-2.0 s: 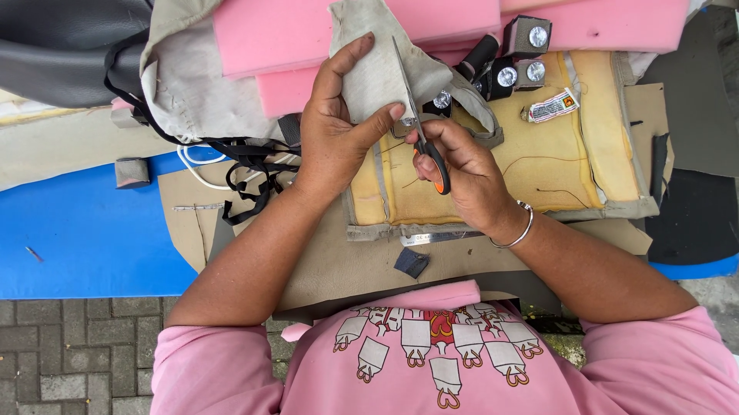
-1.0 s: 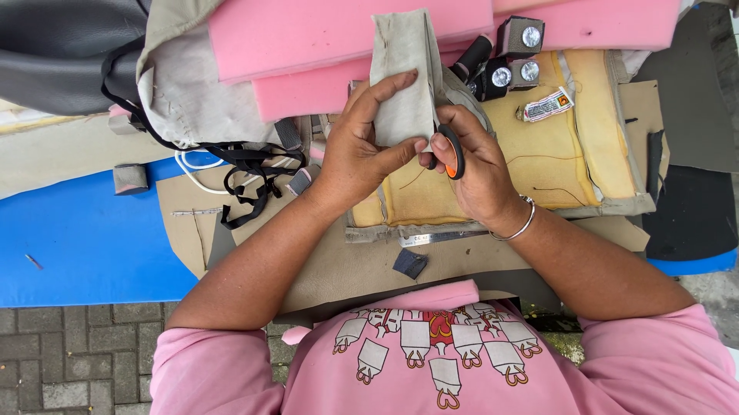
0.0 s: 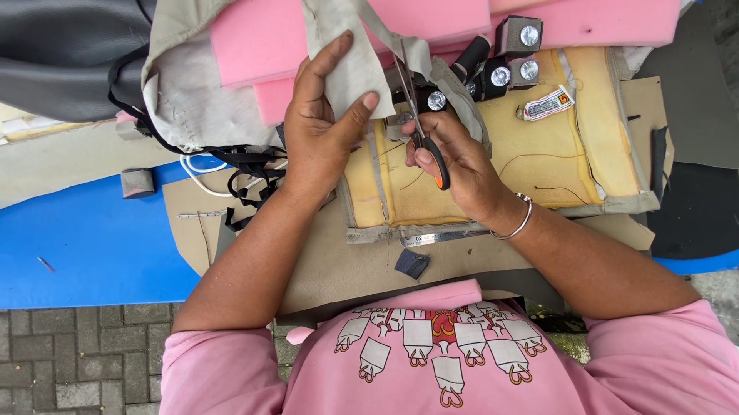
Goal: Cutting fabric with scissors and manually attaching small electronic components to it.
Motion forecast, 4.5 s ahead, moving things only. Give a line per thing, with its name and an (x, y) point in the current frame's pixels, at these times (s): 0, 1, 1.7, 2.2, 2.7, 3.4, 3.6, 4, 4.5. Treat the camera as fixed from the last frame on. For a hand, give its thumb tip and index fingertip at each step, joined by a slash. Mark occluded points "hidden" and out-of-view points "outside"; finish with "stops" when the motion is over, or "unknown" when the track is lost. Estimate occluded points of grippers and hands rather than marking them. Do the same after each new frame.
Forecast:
orange and black scissors: (418, 124) (404, 140) (410, 135) (416, 133) (421, 130) (431, 126) (429, 124) (407, 134) (409, 136)
light grey fabric piece: (352, 58) (351, 56) (371, 70) (380, 73) (390, 77) (405, 83) (407, 76) (360, 56) (379, 60)
left hand: (376, 97)/(346, 42) (372, 94)/(316, 28) (390, 112)/(341, 37) (407, 125)/(356, 41) (415, 137)/(372, 52) (427, 147)/(392, 62) (419, 140)/(388, 63) (360, 93)/(323, 29) (379, 102)/(338, 38)
right hand: (421, 152)/(407, 132) (406, 168)/(396, 151) (411, 164)/(404, 148) (419, 161)/(410, 141) (420, 158)/(417, 136) (430, 148)/(420, 132) (426, 144)/(421, 131) (412, 160)/(397, 143) (412, 163)/(401, 147)

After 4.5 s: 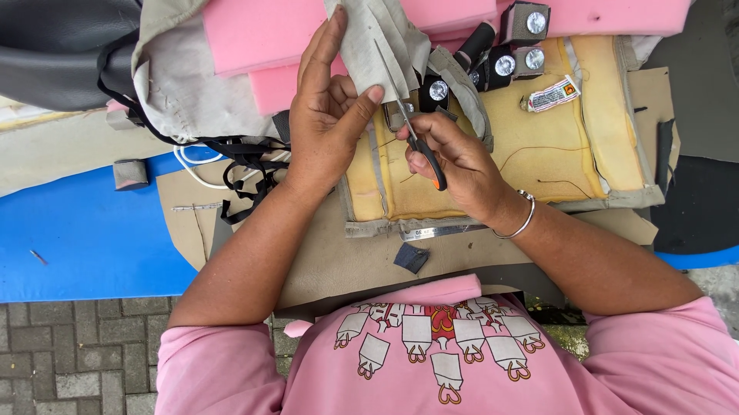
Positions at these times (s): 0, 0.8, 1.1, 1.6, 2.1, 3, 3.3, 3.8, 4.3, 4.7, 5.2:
orange and black scissors: (410, 127) (419, 123) (424, 118) (431, 114) (438, 108) (401, 129) (396, 139) (404, 133) (407, 134) (410, 132) (419, 130)
light grey fabric piece: (379, 46) (401, 55) (408, 57) (418, 60) (428, 56) (354, 33) (336, 33) (367, 38) (375, 46) (384, 53) (397, 63)
left hand: (379, 91)/(336, 21) (405, 113)/(372, 34) (411, 117)/(379, 40) (419, 126)/(394, 48) (410, 126)/(402, 60) (342, 70)/(320, 23) (341, 70)/(310, 16) (358, 81)/(335, 26) (372, 89)/(339, 21) (386, 104)/(343, 21) (398, 114)/(356, 26)
right hand: (413, 155)/(402, 138) (423, 147)/(413, 135) (426, 141)/(415, 128) (431, 137)/(420, 122) (435, 132)/(424, 116) (408, 156)/(395, 138) (407, 165)/(390, 153) (415, 162)/(396, 144) (415, 161)/(403, 145) (416, 158)/(403, 142) (424, 147)/(407, 133)

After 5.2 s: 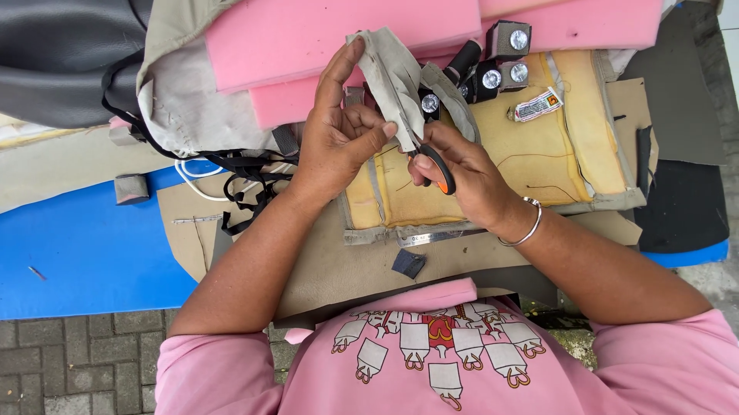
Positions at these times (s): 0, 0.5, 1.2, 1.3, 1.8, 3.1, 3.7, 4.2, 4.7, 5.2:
orange and black scissors: (415, 142) (421, 142) (415, 156) (413, 161) (403, 157) (414, 139) (420, 139) (388, 159) (380, 198) (385, 194)
light grey fabric piece: (393, 81) (410, 84) (403, 99) (399, 104) (365, 76) (315, 111) (272, 111) stops
left hand: (394, 127)/(353, 47) (406, 138)/(365, 52) (383, 113)/(371, 86) (373, 101)/(363, 95) (322, 76)/(319, 70) (329, 76)/(306, 48) (359, 94)/(347, 56) (330, 87)/(345, 61) (399, 143)/(398, 115) (373, 104)/(369, 97)
right hand: (420, 157)/(403, 145) (427, 161)/(416, 145) (415, 173)/(412, 156) (414, 170)/(406, 160) (405, 189)/(396, 155) (412, 176)/(413, 130) (411, 175)/(423, 136) (410, 182)/(402, 158) (403, 218)/(385, 192) (406, 216)/(397, 183)

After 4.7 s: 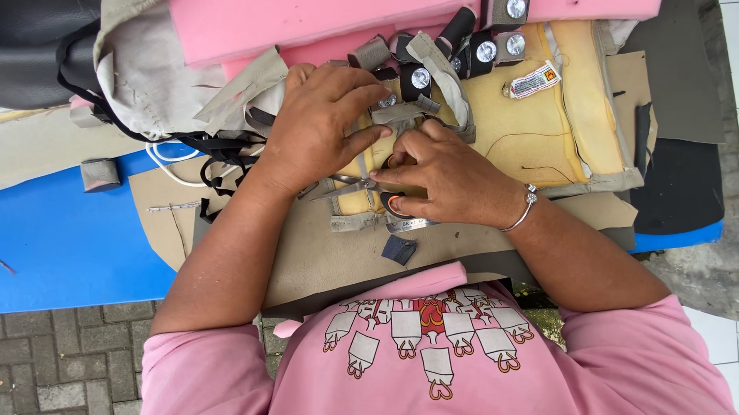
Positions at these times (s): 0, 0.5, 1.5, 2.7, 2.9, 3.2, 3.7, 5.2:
long grey fabric strip: (447, 80) (438, 71) (268, 73) (268, 73) (268, 73) (268, 73) hidden hidden
tan block with silver button: (386, 98) (386, 98) (386, 98) (357, 92) (360, 88) (360, 75) (399, 117) (356, 71)
left hand: (386, 123)/(385, 92) (356, 80)/(351, 71) (305, 49)/(287, 34) (346, 127)/(361, 65) (355, 121)/(361, 57) (359, 109)/(355, 48) (396, 145)/(404, 90) (367, 98)/(336, 36)
right hand: (391, 203)/(372, 176) (395, 202)/(385, 167) (438, 109)/(443, 90) (428, 127)/(399, 118) (401, 117)/(399, 112) (446, 123)/(430, 121) (572, 0)/outside (365, 102)/(356, 83)

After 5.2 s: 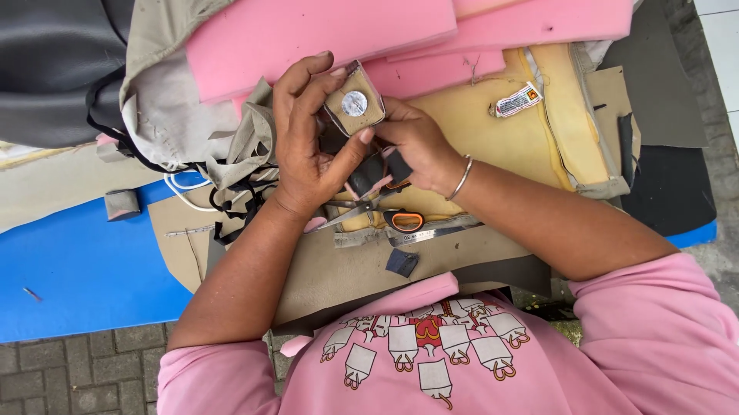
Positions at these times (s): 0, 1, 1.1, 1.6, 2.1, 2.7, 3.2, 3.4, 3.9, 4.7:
tan block with silver button: (354, 104) (362, 98) (364, 100) (379, 114) (378, 108) (381, 110) (380, 111) (380, 113) (375, 112) (389, 66)
long needle with thread: hidden (397, 111) (396, 111) (393, 137) (400, 131) (396, 121) (389, 116) (389, 122) (382, 109) (394, 20)
left hand: (365, 126)/(336, 75) (356, 108)/(337, 77) (359, 110)/(339, 80) (381, 125)/(355, 101) (379, 113)/(355, 93) (380, 117)/(357, 99) (381, 119)/(356, 98) (384, 120)/(359, 102) (374, 111)/(358, 94) (397, 65)/(373, 28)
right hand: (364, 128)/(355, 112) (417, 123)/(406, 112) (415, 124)/(406, 113) (402, 141)/(410, 143) (407, 137)/(413, 136) (405, 140)/(413, 132) (407, 126)/(408, 127) (402, 133)/(400, 132) (398, 144)/(401, 112) (417, 41)/(419, 23)

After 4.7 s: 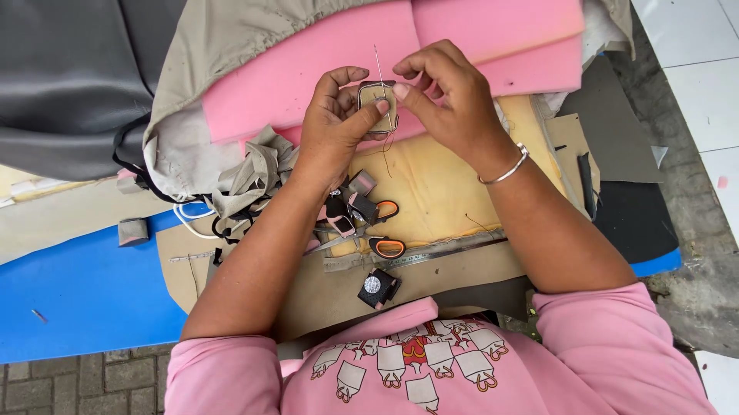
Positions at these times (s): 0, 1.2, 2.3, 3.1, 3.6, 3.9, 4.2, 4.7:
tan block with silver button: (376, 107) (367, 82) (361, 92) (381, 118) (383, 117) (380, 116) (379, 119) (386, 122)
long needle with thread: (380, 71) (395, 66) (379, 100) (387, 101) (384, 104) (385, 105) (386, 111) (389, 111)
left hand: (383, 106)/(363, 77) (369, 93)/(348, 55) (370, 90)/(360, 57) (396, 125)/(385, 87) (397, 123)/(384, 88) (393, 124)/(380, 85) (393, 125)/(381, 81) (399, 133)/(386, 80)
right hand: (397, 88)/(399, 74) (420, 75)/(396, 66) (382, 107)/(391, 91) (389, 97)/(390, 99) (402, 71)/(396, 81) (395, 96)/(391, 91) (397, 99)/(396, 96) (405, 96)/(400, 96)

